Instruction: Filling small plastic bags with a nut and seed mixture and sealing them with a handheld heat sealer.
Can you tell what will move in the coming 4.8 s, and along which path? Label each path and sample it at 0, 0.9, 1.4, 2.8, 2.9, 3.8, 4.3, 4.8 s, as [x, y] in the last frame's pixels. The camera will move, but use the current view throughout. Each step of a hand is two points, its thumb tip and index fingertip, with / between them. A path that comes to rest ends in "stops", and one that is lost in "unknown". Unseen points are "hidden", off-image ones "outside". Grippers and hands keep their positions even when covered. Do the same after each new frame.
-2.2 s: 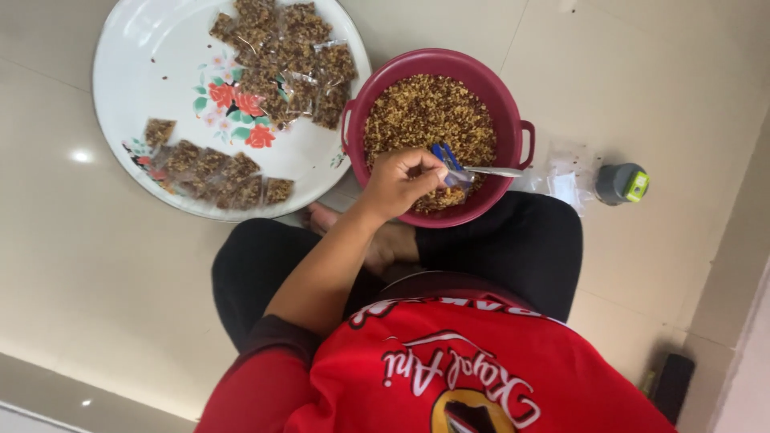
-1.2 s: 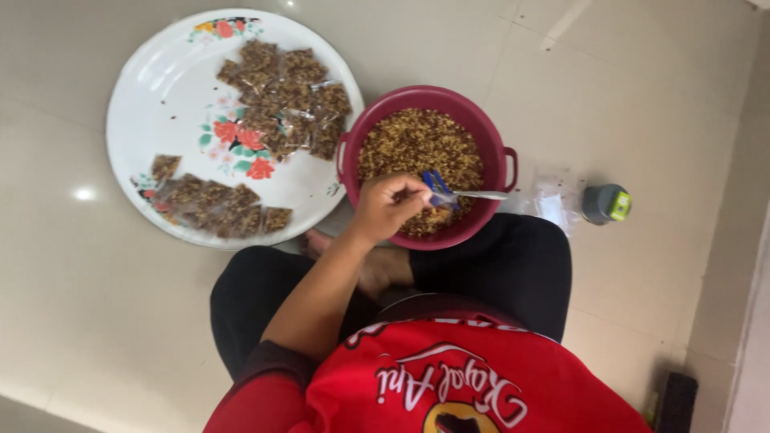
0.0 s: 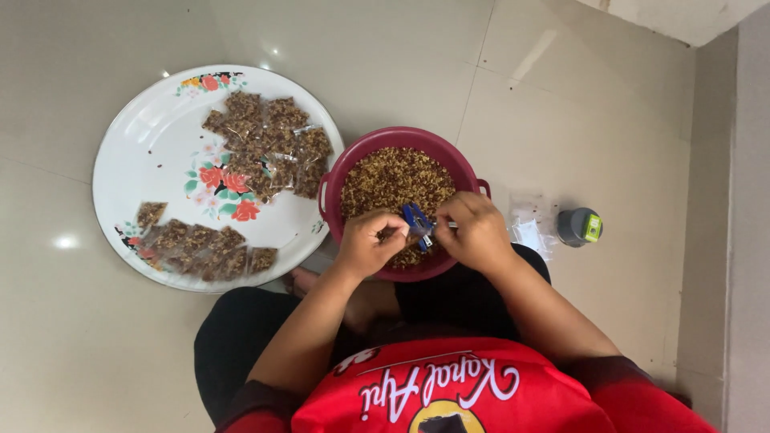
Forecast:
small clear bag of nut mixture: [419, 236] [411, 234] [401, 233] [410, 234] [408, 232] [410, 235] [404, 227] [397, 221]
left hand: [405, 230]/[408, 228] [400, 233]/[401, 231] [407, 235]/[406, 223] [402, 225]/[403, 225] [401, 225]/[401, 225] [403, 228]/[404, 226] [395, 220]/[393, 218] [382, 217]/[381, 216]
right hand: [436, 216]/[438, 216] [419, 223]/[423, 230] [417, 226]/[422, 234] [421, 223]/[426, 228] [421, 223]/[424, 227] [421, 232]/[422, 225] [416, 229]/[422, 227] [415, 222]/[426, 210]

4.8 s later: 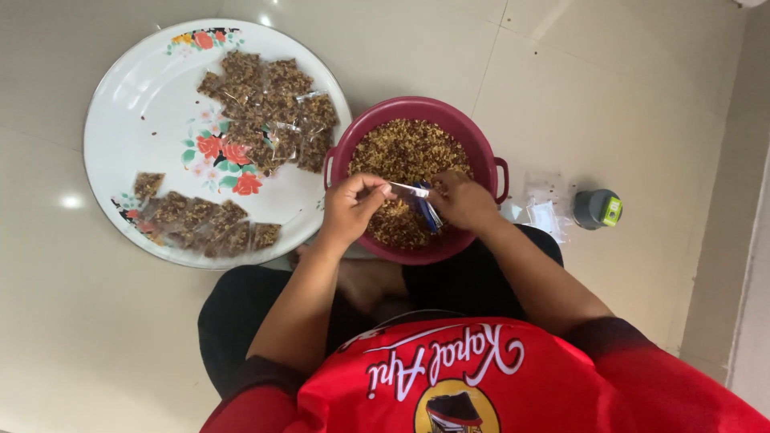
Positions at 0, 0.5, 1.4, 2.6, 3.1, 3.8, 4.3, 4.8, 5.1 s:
small clear bag of nut mixture: [407, 192] [411, 196] [419, 202] [414, 212] [417, 206] [418, 210] [405, 204] stops
blue stapler: [426, 209] [416, 190] [443, 165] [427, 174] [428, 159] [428, 169] [435, 172] [441, 175] [441, 176]
left hand: [391, 188]/[390, 188] [398, 193]/[395, 189] [405, 197]/[402, 190] [403, 203]/[399, 199] [403, 198]/[400, 193] [405, 201]/[402, 195] [421, 207]/[413, 174] [420, 206]/[416, 180] [420, 206]/[414, 181]
right hand: [425, 195]/[437, 182] [416, 208]/[434, 185] [451, 155]/[442, 164] [418, 180]/[425, 166] [425, 162]/[421, 167] [424, 168]/[423, 165] [419, 180]/[426, 160] [416, 184]/[428, 160] [415, 187]/[429, 160]

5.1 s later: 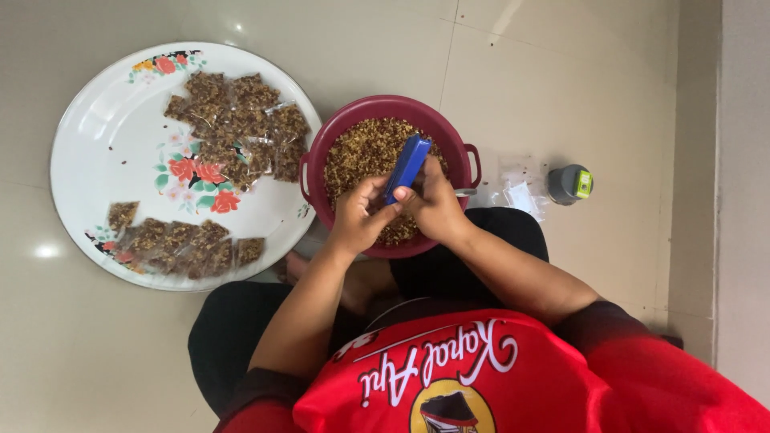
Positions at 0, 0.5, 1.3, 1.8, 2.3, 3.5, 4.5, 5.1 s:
small clear bag of nut mixture: [383, 203] [382, 204] [380, 205] [402, 212] [407, 215] [403, 203] [392, 203] [389, 209]
blue stapler: [407, 170] [407, 171] [404, 172] [421, 157] [414, 166] [422, 162] [420, 169] [417, 173]
left hand: [402, 206]/[395, 181] [403, 207]/[395, 179] [402, 209]/[394, 180] [410, 227]/[409, 190] [413, 220]/[417, 216] [418, 209]/[416, 207] [413, 216]/[400, 176] [414, 213]/[407, 188]
right hand: [395, 187]/[407, 160] [396, 190]/[407, 163] [392, 193]/[406, 161] [416, 170]/[420, 151] [411, 177]/[414, 157] [413, 174]/[416, 164] [408, 186]/[414, 170] [401, 192]/[409, 169]

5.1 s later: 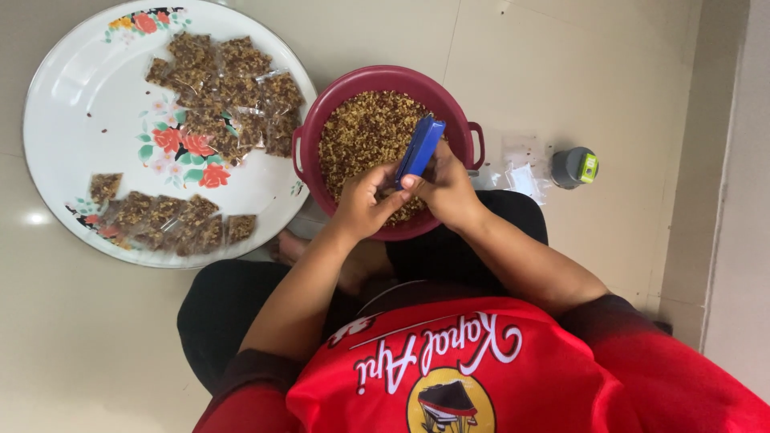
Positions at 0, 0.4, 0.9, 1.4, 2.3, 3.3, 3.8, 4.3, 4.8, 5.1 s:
small clear bag of nut mixture: [389, 191] [387, 190] [385, 190] [384, 190] [386, 192] [404, 179] [402, 177] [387, 185] stops
blue stapler: [419, 153] [417, 153] [417, 152] [417, 152] [422, 151] [442, 137] [436, 140] [420, 146] stops
right hand: [401, 173]/[410, 149] [400, 175]/[410, 153] [402, 174]/[411, 151] [401, 175]/[411, 151] [406, 175]/[413, 148] [428, 152]/[435, 134] [420, 160]/[428, 139] [405, 173]/[412, 144] [408, 170]/[411, 151] [405, 176]/[409, 150]

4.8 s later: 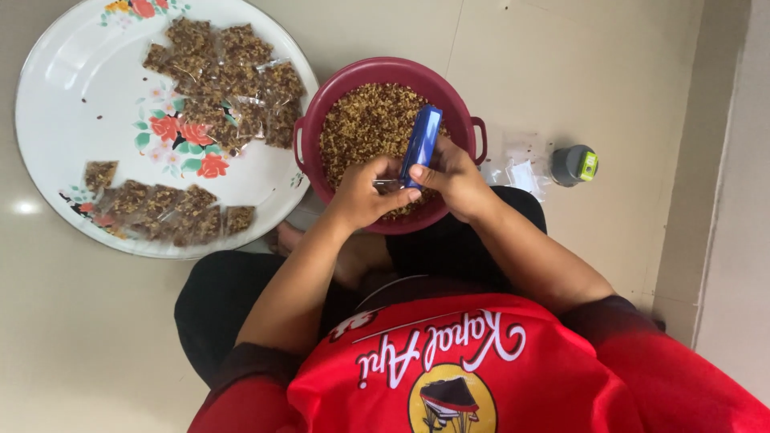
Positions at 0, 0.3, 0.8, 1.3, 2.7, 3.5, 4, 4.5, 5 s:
small clear bag of nut mixture: [390, 184] [389, 187] [389, 186] [390, 188] [385, 165] [385, 165] [385, 165] hidden hidden
blue stapler: [421, 146] [420, 147] [419, 148] [428, 150] [436, 175] [359, 152] [343, 149] [334, 149] [317, 146]
green staple box: [588, 166] [588, 166] [588, 166] [588, 166] [588, 166] [578, 152] [514, 102] [376, 160] [363, 154]
left hand: [418, 196]/[405, 175] [418, 196]/[405, 178] [418, 196]/[406, 180] [402, 200]/[393, 167] [409, 179]/[436, 189] [380, 170]/[376, 167] [378, 167]/[371, 139] [376, 169]/[361, 136] [357, 163]/[345, 134]
right hand: [410, 168]/[414, 149] [407, 174]/[411, 148] [406, 173]/[412, 153] [421, 158]/[420, 151] [498, 116]/[461, 135] [564, 155]/[584, 151] [519, 117]/[526, 105] [389, 182]/[395, 152] [404, 181]/[413, 161]

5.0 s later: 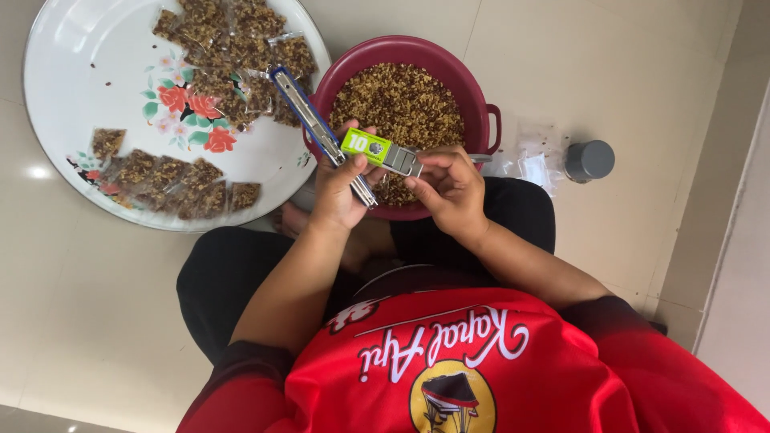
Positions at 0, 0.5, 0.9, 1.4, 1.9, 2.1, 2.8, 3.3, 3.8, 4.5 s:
blue stapler: [322, 136] [322, 137] [322, 136] [320, 136] [327, 137] [327, 137] [328, 135] [329, 135] [334, 137] [347, 140]
green staple box: [371, 148] [372, 150] [370, 149] [370, 150] [376, 153] [377, 152] [378, 151] [378, 149] [384, 152] [397, 158]
left hand: [363, 156]/[353, 123] [366, 162]/[354, 124] [366, 161]/[354, 123] [364, 162]/[352, 123] [372, 164]/[359, 125] [372, 164]/[359, 126] [373, 161]/[359, 125] [373, 161]/[360, 123] [379, 163]/[367, 126] [391, 171]/[380, 136]
right hand: [411, 178]/[422, 157] [418, 172]/[422, 167] [421, 167]/[413, 163] [422, 168]/[421, 157] [416, 169]/[424, 157] [416, 170]/[421, 157] [421, 175]/[426, 173] [437, 170]/[435, 145] [412, 182]/[423, 153] [413, 181]/[425, 149]

